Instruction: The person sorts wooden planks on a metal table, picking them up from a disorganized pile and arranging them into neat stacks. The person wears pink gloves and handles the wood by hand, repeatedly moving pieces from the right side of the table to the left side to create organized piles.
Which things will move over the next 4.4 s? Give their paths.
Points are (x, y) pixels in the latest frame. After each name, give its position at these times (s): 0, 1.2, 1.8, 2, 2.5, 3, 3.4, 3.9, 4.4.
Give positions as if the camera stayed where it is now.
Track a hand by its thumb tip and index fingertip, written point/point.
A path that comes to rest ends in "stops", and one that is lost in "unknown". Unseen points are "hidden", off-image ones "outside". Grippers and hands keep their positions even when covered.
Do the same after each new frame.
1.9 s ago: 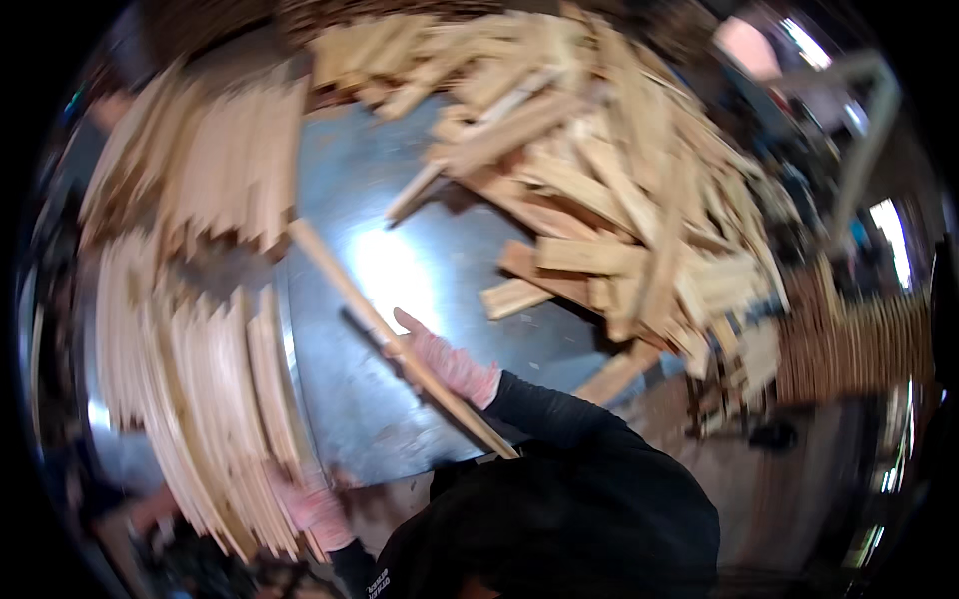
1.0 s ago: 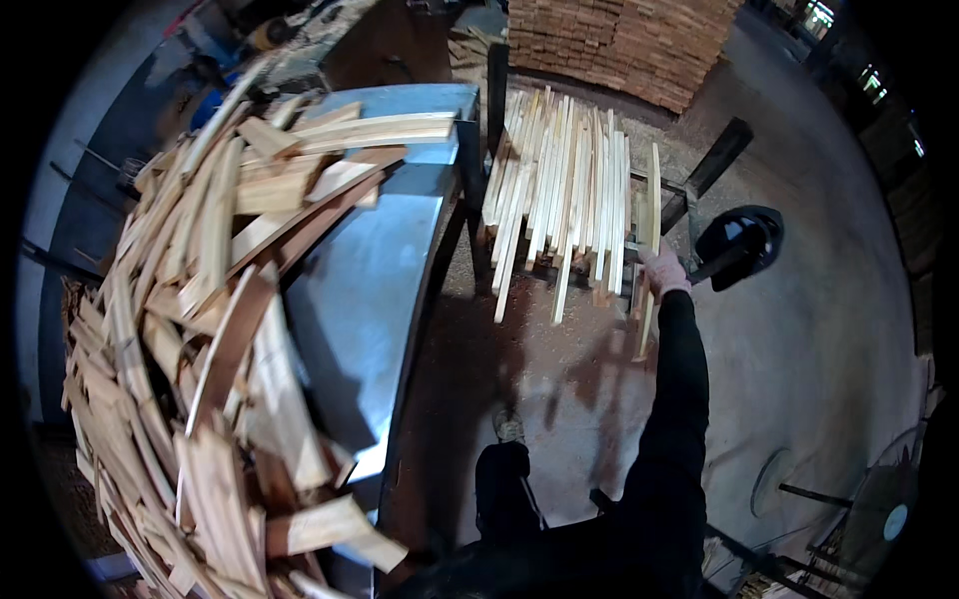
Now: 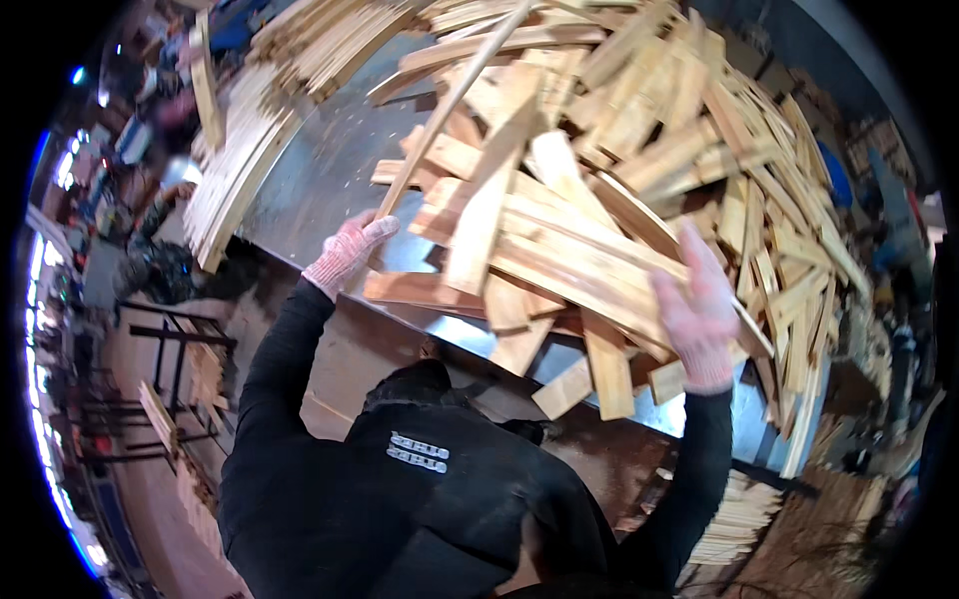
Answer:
long tan wooden plank: (450, 108) (366, 195) (395, 200) (380, 213) (373, 199) (324, 166) (315, 195) (311, 172) (313, 174)
short wooden planks: (532, 252) (440, 182) (386, 121) (355, 140) (340, 189) (301, 161) (294, 176) (289, 161) (293, 161)
bunch of wooden planks: hidden hidden hidden (521, 208) (517, 215) (461, 186) (348, 146) (328, 190) (315, 185)
left hand: (394, 221)/(394, 224) (354, 256)/(364, 249) (399, 255)/(399, 250) (392, 247)/(403, 241) (366, 221)/(395, 229) (324, 233)/(303, 233) (302, 237)/(302, 233) (294, 231)/(289, 218) (295, 237)/(288, 214)
right hand: (656, 273)/(688, 226) (519, 260)/(534, 205) (396, 145)/(409, 156) (386, 145)/(378, 168) (551, 283)/(578, 205) (497, 214)/(515, 179) (370, 137)/(376, 148) (338, 172)/(362, 189) (332, 202)/(357, 200)

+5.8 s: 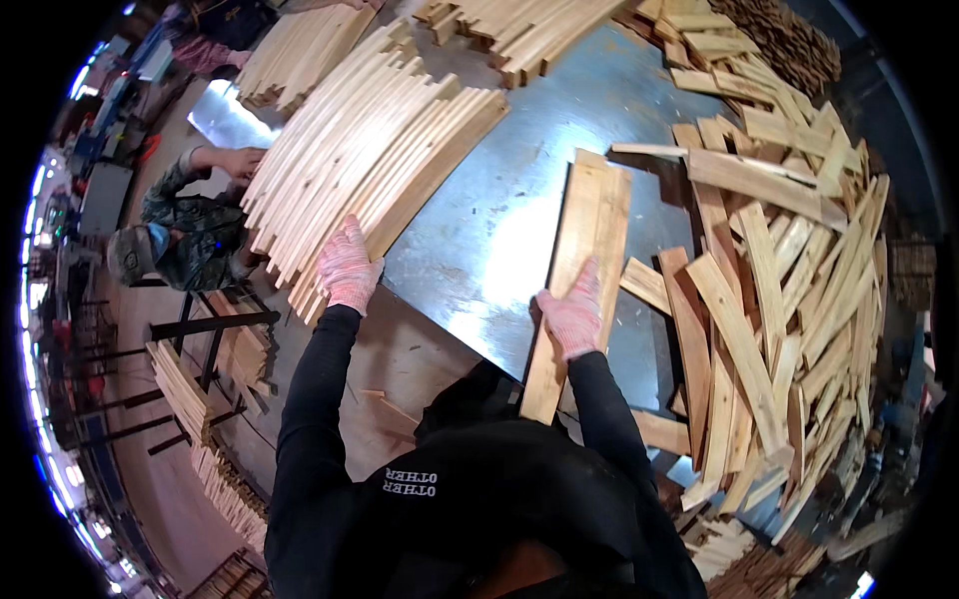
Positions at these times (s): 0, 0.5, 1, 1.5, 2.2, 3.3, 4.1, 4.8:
yellowish wooden plank: (608, 247) (505, 259) (343, 155) stops
tan wooden plank: (563, 285) (606, 293) (591, 281) (588, 98) (620, 58) hidden hidden hidden
knotted pale wooden planks: (745, 352) (745, 352) (745, 352) (745, 352) (712, 331) (640, 378) (596, 336) (557, 312)
pinkish wooden plank: hidden hidden hidden hidden hidden (736, 276) (729, 265) (592, 278)
reddish wooden plank: (689, 344) (689, 344) (689, 344) (689, 344) (689, 344) (689, 344) (689, 344) (670, 312)
left hand: (380, 267)/(350, 222) (447, 271)/(448, 230) (368, 202)/(349, 179) (540, 206)/(525, 210) (590, 214)/(591, 202) (621, 329)/(632, 334) (607, 323)/(608, 317) (583, 271)/(572, 264)
right hand: (547, 293)/(598, 261) (556, 275)/(562, 229) (588, 318)/(589, 291) (636, 283)/(648, 258) (738, 388)/(778, 354) (652, 381)/(685, 354) (706, 314)/(737, 291) (671, 351)/(684, 321)

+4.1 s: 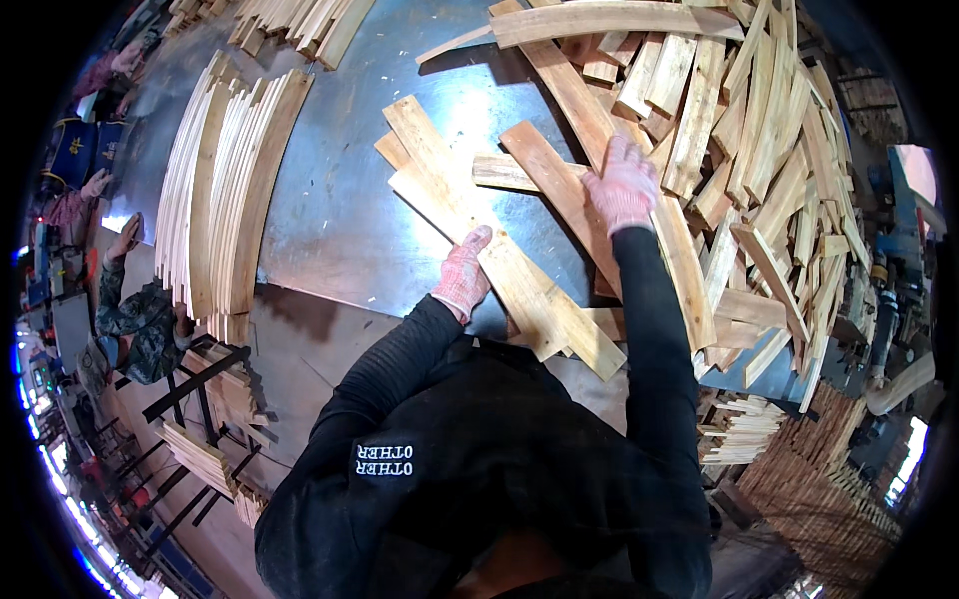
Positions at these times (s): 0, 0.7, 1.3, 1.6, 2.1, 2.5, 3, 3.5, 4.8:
knotted pale wooden planks: (487, 247) (417, 242) (390, 183) (380, 187) (371, 208) (371, 206) (284, 214) stops
pinkish wooden plank: (581, 112) (410, 193) (261, 208) (261, 208) (261, 208) (260, 199) (226, 211) (228, 210) hidden
reddish wooden plank: (566, 202) (544, 191) (494, 195) (407, 180) (401, 216) (391, 221) (309, 228) (312, 230) hidden
left hand: (482, 229)/(488, 223) (400, 191)/(404, 188) (391, 254)/(340, 224) (402, 278)/(344, 236) (365, 256)/(373, 248) (311, 245)/(270, 225) (228, 242)/(220, 247) (251, 267)/(223, 249) (328, 275)/(327, 262)
right hand: (588, 177)/(618, 140) (563, 233)/(569, 195) (494, 149)/(478, 153) (397, 188)/(429, 188) (379, 244)/(413, 210) (370, 247)/(422, 206) (290, 247)/(341, 209) (301, 253)/(344, 214) (587, 229)/(620, 196)

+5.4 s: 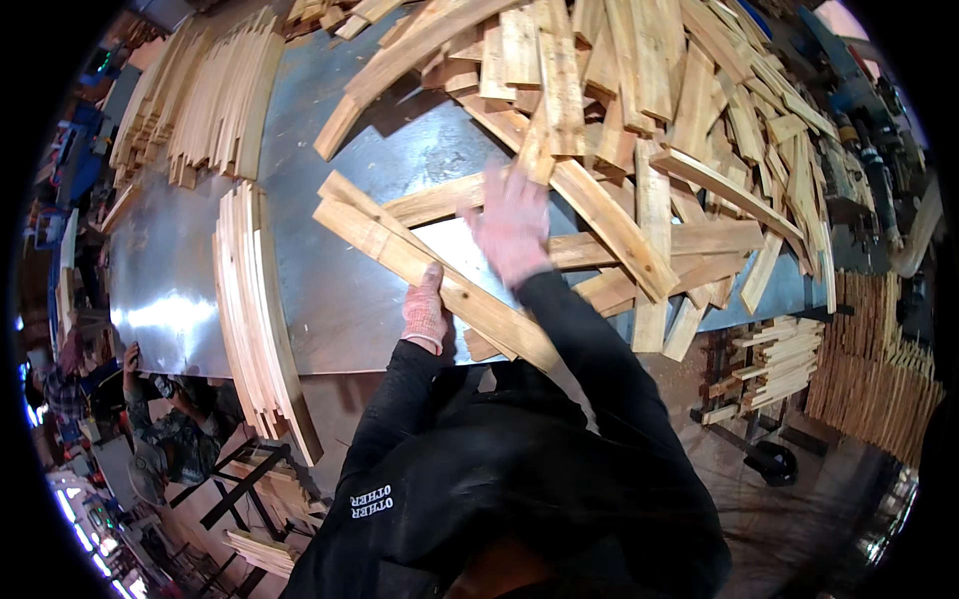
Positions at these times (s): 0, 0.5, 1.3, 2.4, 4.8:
yellowish wooden planks: (432, 282) (468, 273) (458, 253) (185, 309) (174, 295)
long knotted wooden plank: (559, 75) (601, 190) (488, 259) (132, 309) hidden
pinkish tan wooden plank: (420, 37) (420, 37) (420, 37) (354, 112) hidden
left hand: (433, 262)/(438, 264) (481, 277)/(486, 277) (485, 265)/(470, 259) (182, 328)/(162, 329) (241, 254)/(242, 243)
right hand: (469, 209)/(505, 171) (582, 332)/(589, 288) (684, 263)/(695, 208) (425, 173)/(391, 177) (358, 270)/(332, 248)

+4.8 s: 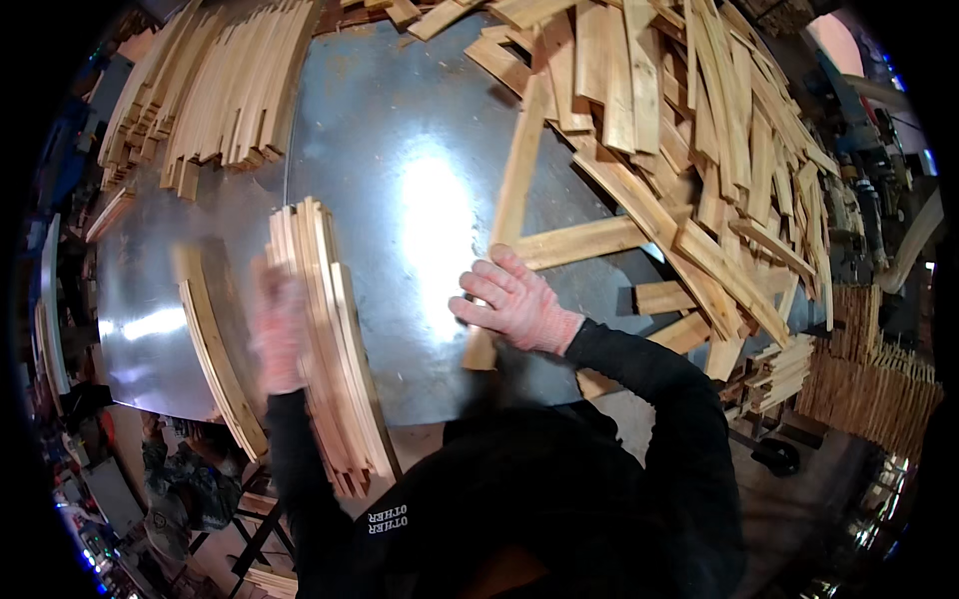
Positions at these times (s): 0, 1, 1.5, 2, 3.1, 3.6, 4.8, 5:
yellowish wooden planks: (210, 352) (199, 334) (212, 362) stops
pair of wooden planks: hidden (574, 241) (492, 233) (479, 274) (499, 276) (397, 307) (350, 353) (350, 353)
streaked pale wooden plank: (577, 243) (577, 243) (577, 243) (577, 243) (536, 278) (407, 306) hidden hidden
brown wooden plank: hidden hidden hidden (646, 360) (646, 360) hidden hidden (622, 356)
left hand: (297, 297)/(294, 281) (241, 395)/(218, 382) (438, 281)/(461, 274) (490, 295)/(480, 292) (502, 314)/(484, 311) (441, 394)/(408, 393) (239, 353)/(229, 357) (228, 371)/(215, 374)
right hand: (484, 322)/(459, 299) (647, 315)/(648, 259) (514, 211)/(482, 236) (515, 304)/(505, 277) (522, 258)/(508, 256) (395, 310)/(398, 302) (452, 240)/(434, 189) (596, 359)/(577, 306)

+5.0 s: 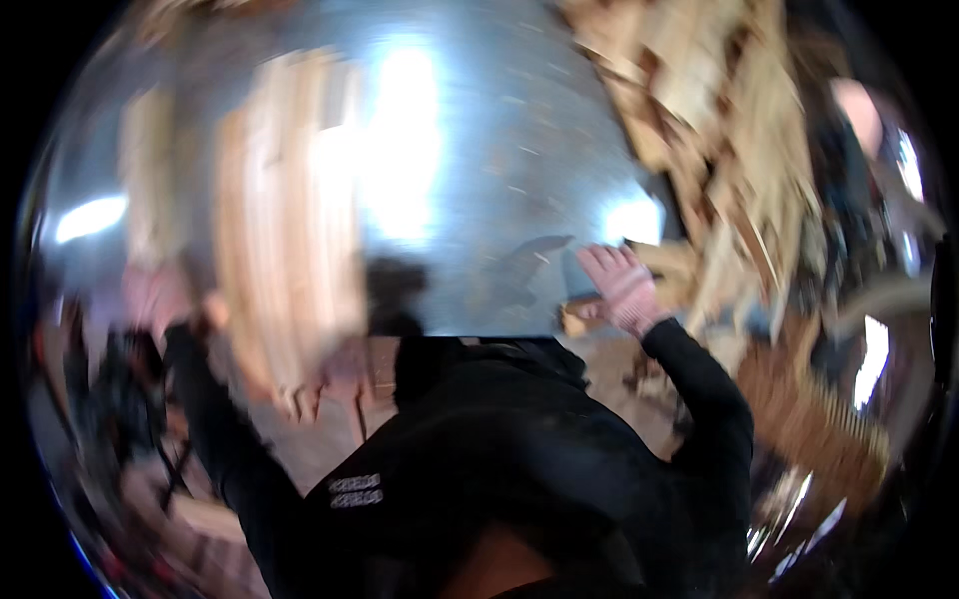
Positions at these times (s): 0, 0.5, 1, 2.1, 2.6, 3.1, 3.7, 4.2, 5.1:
brown wooden plank: (622, 311) (678, 284) (583, 208) (395, 199) (388, 248) (388, 248) (388, 248) hidden hidden
narrow wooden plank: hidden (724, 277) (695, 243) (578, 128) (497, 207) hidden hidden hidden hidden
orange-brown wooden plank: hidden (737, 279) (737, 279) (737, 279) (667, 203) (743, 350) (568, 334) (512, 312) hidden
light brown wooden plank: hidden hidden hidden (743, 315) (743, 315) (743, 315) (683, 195) (525, 269) (341, 395)
left hand: (166, 252)/(150, 255) (540, 296)/(523, 240) (561, 115)/(549, 124) (382, 279)/(332, 270) (487, 264)/(458, 250) (572, 299)/(581, 273) (450, 308)/(500, 276) (480, 334)/(461, 308) (416, 349)/(362, 314)
right hand: (587, 307)/(585, 249) (603, 274)/(621, 213) (640, 277)/(659, 237) (541, 187)/(526, 153) (624, 198)/(644, 151) (619, 184)/(571, 145) (627, 171)/(619, 119) (505, 226)/(509, 227) (449, 275)/(431, 244)

